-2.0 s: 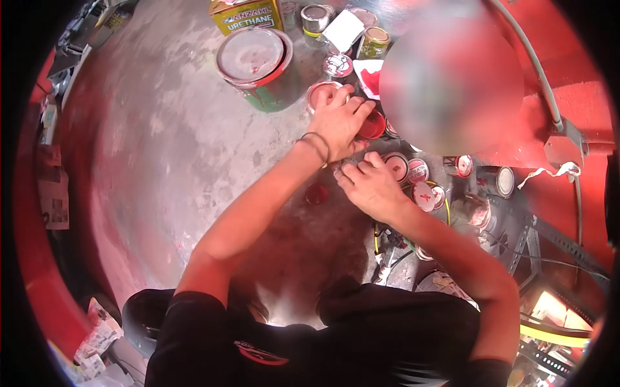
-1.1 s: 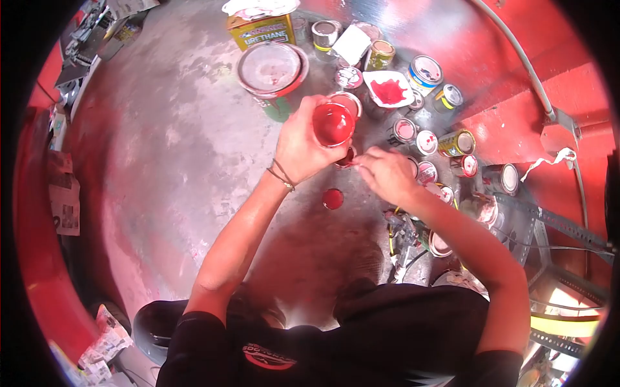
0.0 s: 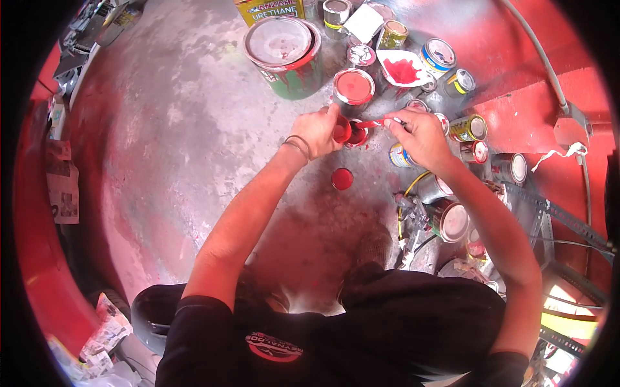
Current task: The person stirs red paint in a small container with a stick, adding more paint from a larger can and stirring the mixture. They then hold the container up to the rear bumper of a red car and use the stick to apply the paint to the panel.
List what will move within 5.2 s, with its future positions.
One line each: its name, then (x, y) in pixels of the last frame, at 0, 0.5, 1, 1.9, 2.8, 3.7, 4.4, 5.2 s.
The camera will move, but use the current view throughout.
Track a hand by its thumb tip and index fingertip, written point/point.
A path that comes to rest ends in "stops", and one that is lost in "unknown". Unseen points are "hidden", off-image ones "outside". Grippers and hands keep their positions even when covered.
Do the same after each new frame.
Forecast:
red plastic cup: (340, 130) (342, 130) (344, 132) (347, 132) (348, 132) (339, 105) (405, 110) (400, 115)
paint-coated stirring stick: (378, 123) (382, 125) (384, 126) (387, 126) (387, 123) (370, 134) hidden hidden
left hand: (339, 138)/(334, 115) (339, 141)/(337, 114) (339, 136)/(339, 115) (342, 140)/(342, 114) (342, 139)/(344, 116) (349, 121)/(335, 84) (395, 126)/(404, 94) (383, 129)/(401, 96)
right hand: (391, 125)/(388, 119) (394, 126)/(392, 120) (395, 127)/(392, 123) (398, 127)/(396, 122) (396, 126)/(393, 120) (381, 143)/(376, 136) (366, 159)/(364, 149) (369, 154)/(363, 143)

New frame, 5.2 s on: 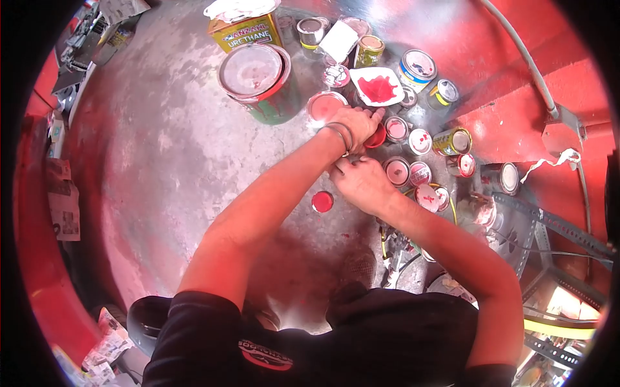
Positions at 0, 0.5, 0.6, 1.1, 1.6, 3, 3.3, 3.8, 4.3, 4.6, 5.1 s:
red plastic cup: (375, 135) (375, 136) (377, 137) (449, 95) (446, 123) (430, 123) stops
small open metal can of red paint: (333, 158) (333, 158) (333, 158) (333, 158) hidden (313, 164) (280, 172) (259, 175) (220, 169) (232, 166) (239, 168)
paint-coated stirring stick: hidden hidden hidden hidden hidden (318, 171) (275, 167) (256, 184) (239, 180) (228, 177) (257, 161)
left hand: (360, 151)/(376, 115) (361, 149)/(378, 120) (362, 148)/(375, 123) (438, 108)/(446, 83) (436, 133)/(450, 108) (320, 177)/(306, 149) (293, 185)/(272, 154) (278, 187)/(245, 152) (250, 176)/(202, 148) (256, 177)/(216, 148) (262, 179)/(221, 146)
right hand: (343, 179)/(336, 168) (342, 180)/(335, 169) (341, 184)/(337, 175) (340, 176)/(343, 174) (348, 158)/(350, 160) (328, 167)/(324, 159) (282, 172)/(281, 165) (264, 184)/(261, 175) (223, 195)/(211, 187) (233, 175)/(231, 164) (261, 158)/(262, 153)

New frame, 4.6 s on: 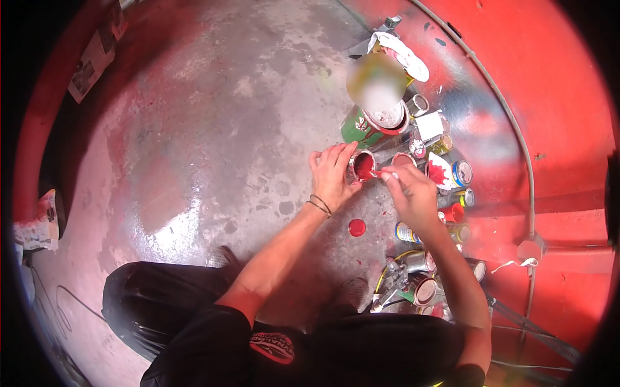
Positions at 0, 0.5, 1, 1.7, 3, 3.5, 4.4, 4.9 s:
small open metal can of red paint: (362, 165) (362, 170) (361, 154) (360, 148) (318, 141) (339, 163) (370, 197) (370, 197)
paint-coated stirring stick: (379, 174) (385, 176) (395, 154) (398, 147) (353, 149) (373, 174) (397, 200) (391, 197)
left hand: (357, 183)/(354, 143) (356, 186)/(354, 144) (360, 173)/(350, 129) (361, 168)/(348, 122) (321, 161)/(305, 116) (346, 181)/(330, 146) (356, 186)/(345, 156) (361, 92)/(351, 93)
right hand: (388, 177)/(389, 169) (394, 176)/(391, 173) (428, 160)/(419, 157) (435, 156)/(425, 150) (380, 158)/(374, 153) (403, 183)/(395, 183) (410, 204)/(409, 200) (408, 200)/(406, 197)

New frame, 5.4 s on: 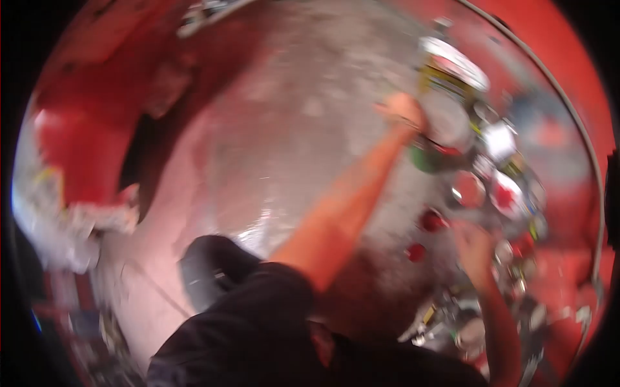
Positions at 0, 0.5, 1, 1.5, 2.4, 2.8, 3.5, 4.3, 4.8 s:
small open metal can of red paint: (431, 221) (431, 221) (431, 221) (430, 221) (124, 132) (84, 147) (83, 146) (405, 209) (424, 207)
paint-coated stirring stick: (453, 223) (458, 225) (456, 222) (437, 221) (119, 119) (79, 112) (80, 110) (407, 200) (428, 206)
large round metal lid: (445, 120) (473, 189) stops
left hand: (415, 110)/(409, 109) (460, 170)/(456, 169) (445, 180)/(443, 177) (425, 235)/(429, 206) (131, 139)/(120, 133) (88, 150)/(85, 148) (87, 148)/(84, 146) (398, 221)/(405, 192) (414, 227)/(412, 181)
right hand: (458, 227)/(459, 221) (462, 227)/(462, 222) (464, 225)/(464, 221) (443, 221)/(444, 217) (111, 102)/(119, 105) (72, 97)/(78, 99) (74, 95)/(80, 96) (408, 198)/(411, 193) (431, 212)/(432, 207)

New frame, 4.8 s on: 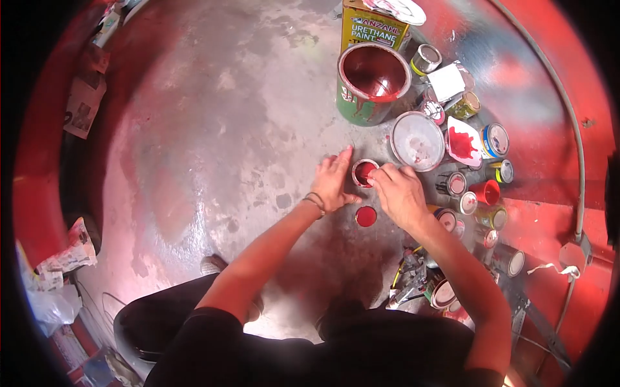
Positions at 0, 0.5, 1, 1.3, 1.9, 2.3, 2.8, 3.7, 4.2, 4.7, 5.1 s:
paint-coated stirring stick: (369, 176) (375, 178) (375, 181) (383, 188) (380, 185) (382, 183) (391, 181) (397, 179) (397, 178) (402, 178) (404, 178)
large green paint can: (372, 84) (368, 83) (359, 88) (364, 104) (369, 103) (379, 107) (370, 114) (378, 119) stops
left hand: (358, 196)/(347, 145) (363, 82)/(361, 84) (346, 119)/(310, 89) (349, 140)/(312, 106) (352, 149)/(312, 106) (358, 146)/(312, 99) (351, 153)/(320, 114) stops
right hand: (374, 182)/(375, 177) (379, 183)/(379, 179) (381, 186)/(380, 181) (387, 191)/(386, 184) (386, 187)/(385, 180) (388, 187)/(388, 178) (408, 182)/(404, 179) (422, 180)/(415, 180) (425, 178)/(417, 179) stops

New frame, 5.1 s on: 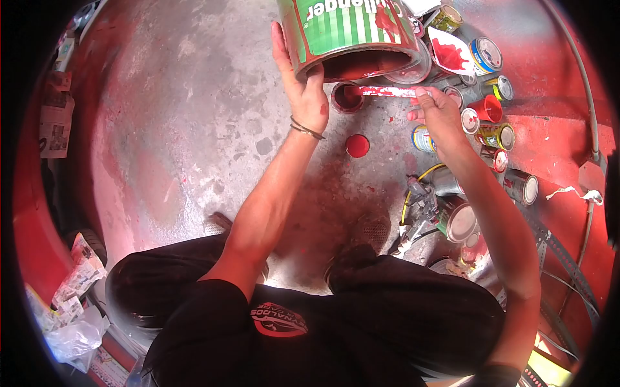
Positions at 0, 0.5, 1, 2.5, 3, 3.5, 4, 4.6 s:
paint-coated stirring stick: (390, 92) (390, 91) (388, 102) (388, 96) (387, 97) (379, 100) (379, 96) (344, 90)
large green paint can: (349, 32) (351, 35) (345, 41) (350, 36) (347, 36) (333, 41) (311, 40) (325, 2)
left hand: (322, 61)/(275, 28) (324, 63)/(279, 29) (324, 72)/(282, 39) (329, 65)/(279, 30) (326, 68)/(278, 32) (319, 80)/(278, 48) (301, 74)/(264, 54) outside/(320, 18)
right hand: (417, 87)/(411, 91) (419, 88)/(411, 91) (422, 99)/(415, 100) (427, 99)/(419, 96) (427, 102)/(419, 99) (414, 102)/(408, 100) (410, 95)/(408, 93) (355, 96)/(354, 89)

